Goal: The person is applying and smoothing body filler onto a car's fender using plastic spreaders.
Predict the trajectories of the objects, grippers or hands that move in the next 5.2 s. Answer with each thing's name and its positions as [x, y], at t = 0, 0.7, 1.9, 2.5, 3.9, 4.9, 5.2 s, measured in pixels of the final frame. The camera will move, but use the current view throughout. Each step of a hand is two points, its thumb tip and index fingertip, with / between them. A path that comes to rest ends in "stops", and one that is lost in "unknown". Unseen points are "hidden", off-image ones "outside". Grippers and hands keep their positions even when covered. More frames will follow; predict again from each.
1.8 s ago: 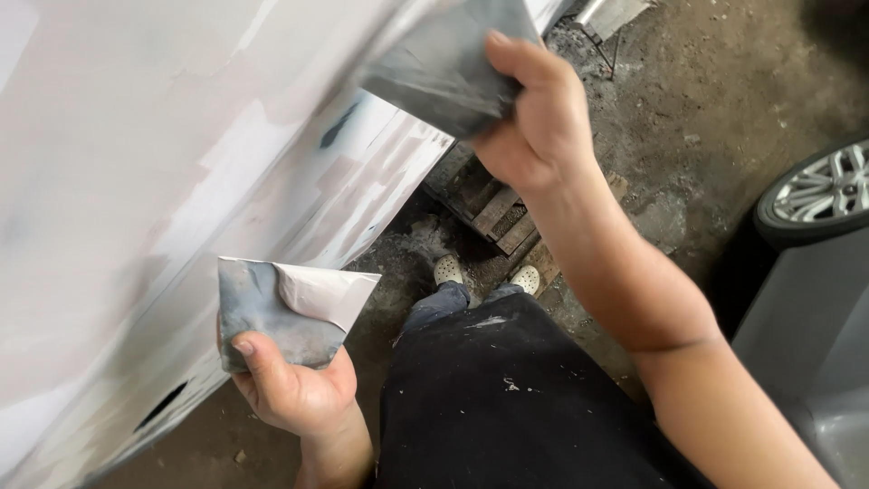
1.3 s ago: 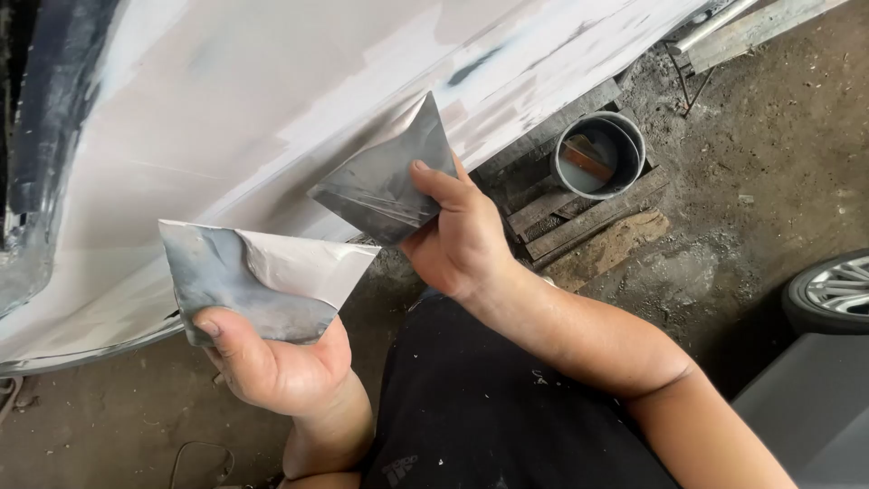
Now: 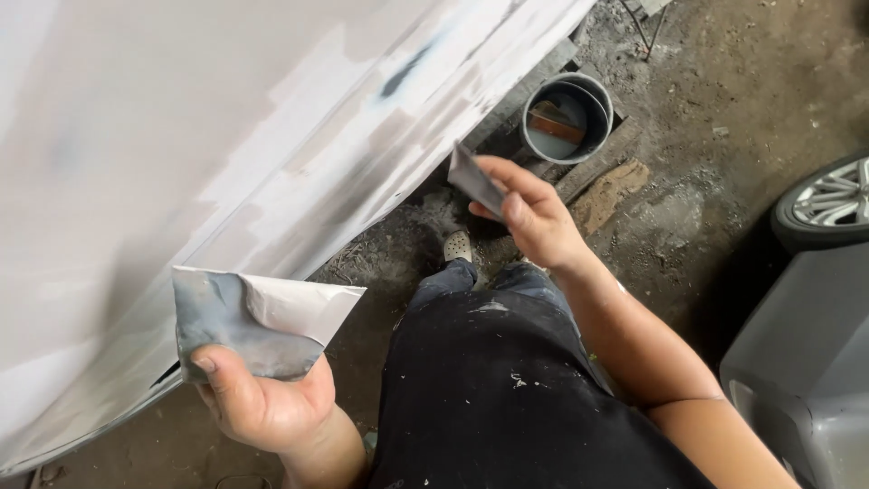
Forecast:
metal spreader with blob of pink filler: [259, 321] [355, 265] [400, 234] [408, 231] [455, 206] [447, 215] [437, 235]
gray metal spreader: [477, 181] [470, 62] [539, 19] [527, 56] [554, 210] [586, 104] [534, 8]
left hand: [204, 368]/[213, 286] [307, 277]/[306, 228] [362, 237]/[363, 199] [374, 231]/[375, 193] [413, 195]/[427, 159] [406, 237]/[388, 183] [407, 250]/[392, 212]
right hand: [483, 218]/[463, 171] [450, 118]/[432, 81] [519, 64]/[510, 26] [517, 107]/[510, 62] [559, 258]/[543, 216] [576, 153]/[569, 111] [509, 75]/[505, 27]

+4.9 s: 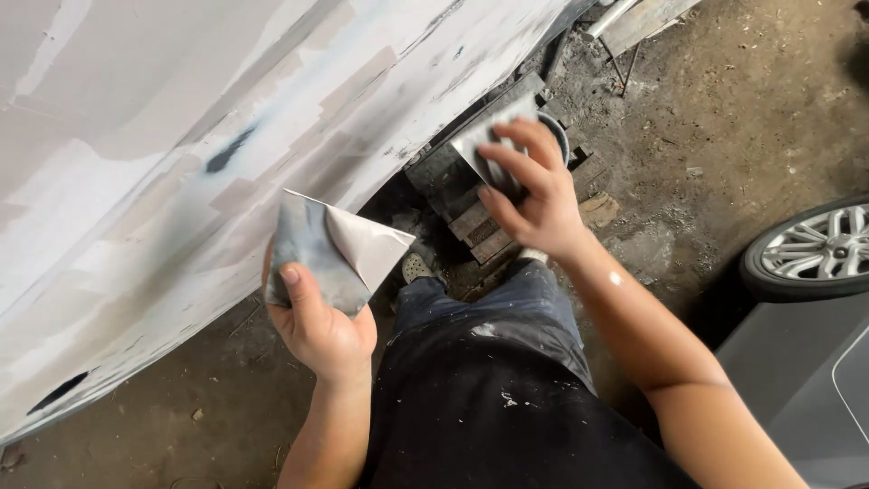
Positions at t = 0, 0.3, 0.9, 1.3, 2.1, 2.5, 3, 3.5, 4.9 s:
metal spreader with blob of pink filler: [335, 250] [342, 264] [341, 261] [354, 266] [367, 258] [361, 272] [391, 265] [393, 266] [434, 249]
gray metal spreader: [498, 144] [452, 50] [458, 59] [476, 8] [452, 79] [507, 47] [518, 13] [549, 16] outside
left hand: [282, 273]/[282, 217] [301, 280]/[302, 239] [301, 273]/[301, 242] [315, 271]/[320, 242] [329, 266]/[337, 234] [323, 277]/[324, 248] [354, 268]/[359, 238] [360, 267]/[363, 242] [399, 245]/[401, 223]
right hand: [491, 189]/[483, 149] [434, 110]/[421, 67] [442, 110]/[425, 70] [475, 57]/[460, 10] [431, 136]/[417, 99] [475, 97]/[475, 57] [498, 63]/[490, 19] [528, 63]/[524, 21] [514, 41]/outside

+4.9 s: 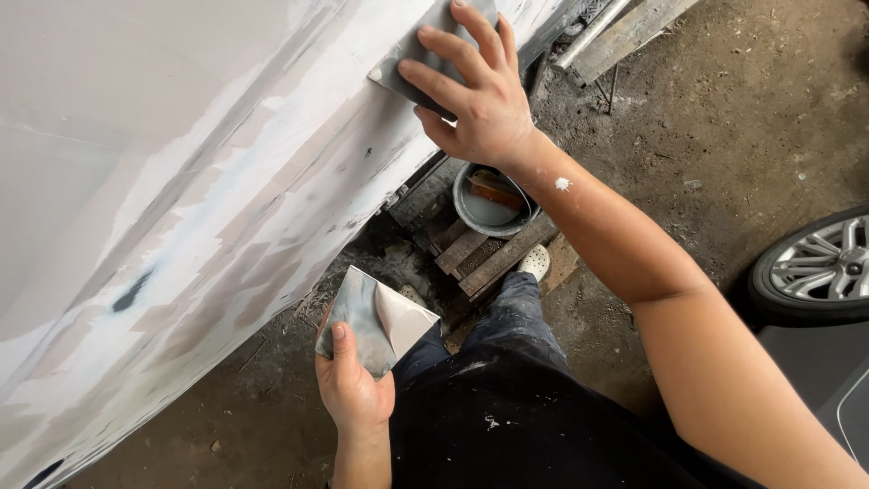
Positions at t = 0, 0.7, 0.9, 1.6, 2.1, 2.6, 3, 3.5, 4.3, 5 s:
metal spreader with blob of pink filler: [376, 321] [362, 267] [362, 240] [371, 267] [397, 286] [406, 285] [403, 286] [403, 284] [400, 273] [425, 234]
gray metal spreader: [437, 57] [446, 252] [465, 222] [532, 125] [493, 17] [485, 16] [539, 42] [559, 44] [539, 124] [518, 205]
left hand: [335, 326]/[345, 296] [321, 275]/[335, 249] [326, 263]/[340, 232] [330, 283]/[322, 251] [363, 290]/[358, 260] [373, 288]/[365, 260] [372, 289]/[366, 262] [372, 284]/[365, 256] [363, 276]/[370, 247] [397, 239]/[402, 209]
right hand: [432, 107]/[411, 75] [455, 298]/[425, 263] [465, 274]/[450, 224] [524, 152]/[515, 107] [500, 55]/[482, 22] [501, 59]/[477, 21] [542, 78]/[534, 31] [594, 28]/[577, 14] unknown

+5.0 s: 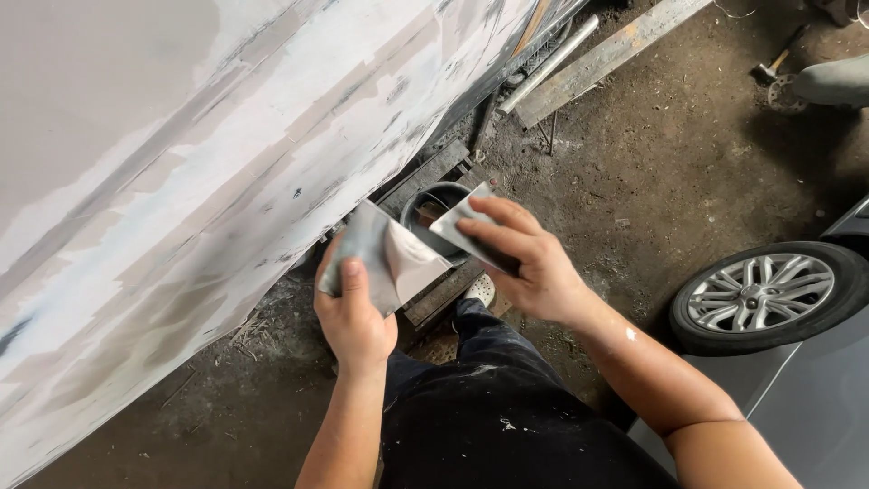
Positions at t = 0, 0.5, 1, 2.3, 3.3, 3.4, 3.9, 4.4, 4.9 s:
metal spreader with blob of pink filler: [380, 257] [397, 249] [375, 248] [297, 309] [312, 343] [314, 338] [322, 330] [324, 331] [329, 316]
gray metal spreader: [475, 230] [459, 254] [473, 219] [444, 131] [416, 122] [425, 122] [416, 144] [410, 172] [389, 340]
left hand: [350, 262]/[357, 229] [389, 262]/[383, 231] [337, 246]/[348, 214] [254, 330]/[253, 293] [271, 344]/[290, 311] [271, 343]/[287, 309] [280, 332]/[298, 296] [281, 335]/[292, 295] [295, 321]/[313, 282]
right hand: [473, 264]/[458, 224] [458, 309]/[440, 270] [468, 269]/[460, 226] [435, 168]/[429, 125] [411, 156]/[385, 131] [414, 166]/[389, 138] [404, 179]/[382, 159] [389, 198]/[370, 187] [408, 366]/[381, 331]

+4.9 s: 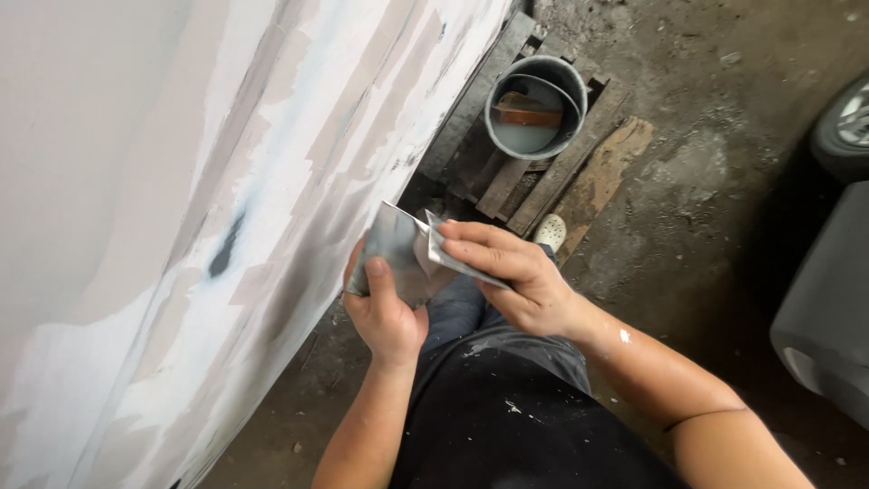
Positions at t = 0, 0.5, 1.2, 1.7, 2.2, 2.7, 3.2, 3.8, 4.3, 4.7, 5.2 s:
metal spreader with blob of pink filler: [398, 253] [385, 261] [491, 271] [521, 257] [490, 240] [472, 229] [469, 226] [459, 216] [474, 209] [475, 208] [494, 215]
gray metal spreader: [459, 254] [465, 263] [600, 156] [545, 58] [494, 44] [496, 100] [503, 124] [510, 147] [504, 218] [530, 197] [518, 214]
left hand: [368, 260]/[376, 227] [366, 274]/[366, 235] [459, 266]/[466, 246] [490, 251]/[496, 238] [467, 235]/[473, 226] [454, 227]/[458, 217] [449, 224]/[453, 214] [439, 224]/[437, 209] [461, 220]/[459, 201] [464, 223]/[463, 206] [491, 223]/[488, 209]
right hand: [483, 279]/[448, 243] [487, 301]/[438, 282] [610, 178]/[602, 141] [539, 97]/[529, 74] [507, 47]/[493, 30] [519, 92]/[497, 93] outside/[541, 3] [523, 145]/[513, 144] [513, 235]/[501, 218] [530, 217]/[519, 200] [529, 233]/[506, 226]

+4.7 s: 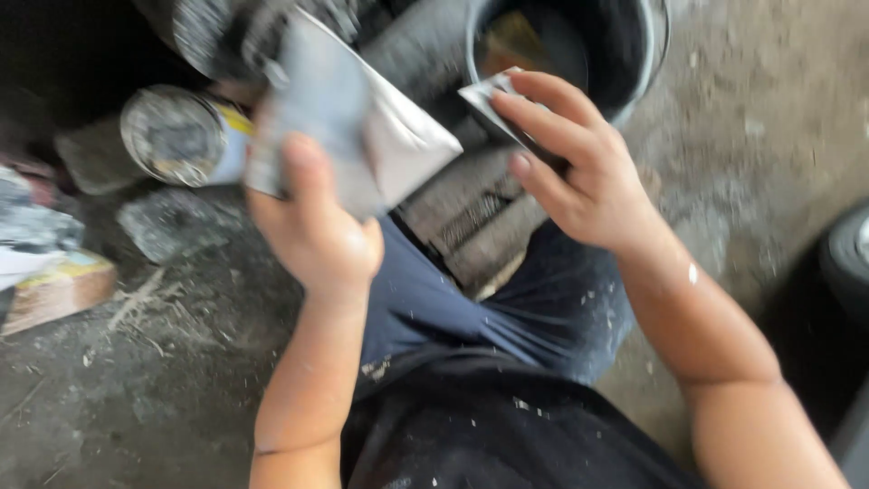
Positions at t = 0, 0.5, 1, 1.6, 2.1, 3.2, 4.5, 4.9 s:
metal spreader with blob of pink filler: [348, 120] [401, 123] [306, 98] [301, 153] [402, 209] [401, 206] [166, 55] [143, 119]
gray metal spreader: [509, 115] [467, 165] [482, 73] outside hidden hidden outside [393, 35]
left hand: [300, 154]/[311, 109] [391, 153]/[382, 97] [238, 104]/[259, 52] [244, 163]/[254, 125] [369, 187]/[379, 190] [366, 184]/[372, 181] [79, 88]/[93, 9] [96, 164]/[95, 80]
right hand: [499, 176]/[478, 122] [486, 225]/[433, 191] [489, 137]/[455, 78] unknown

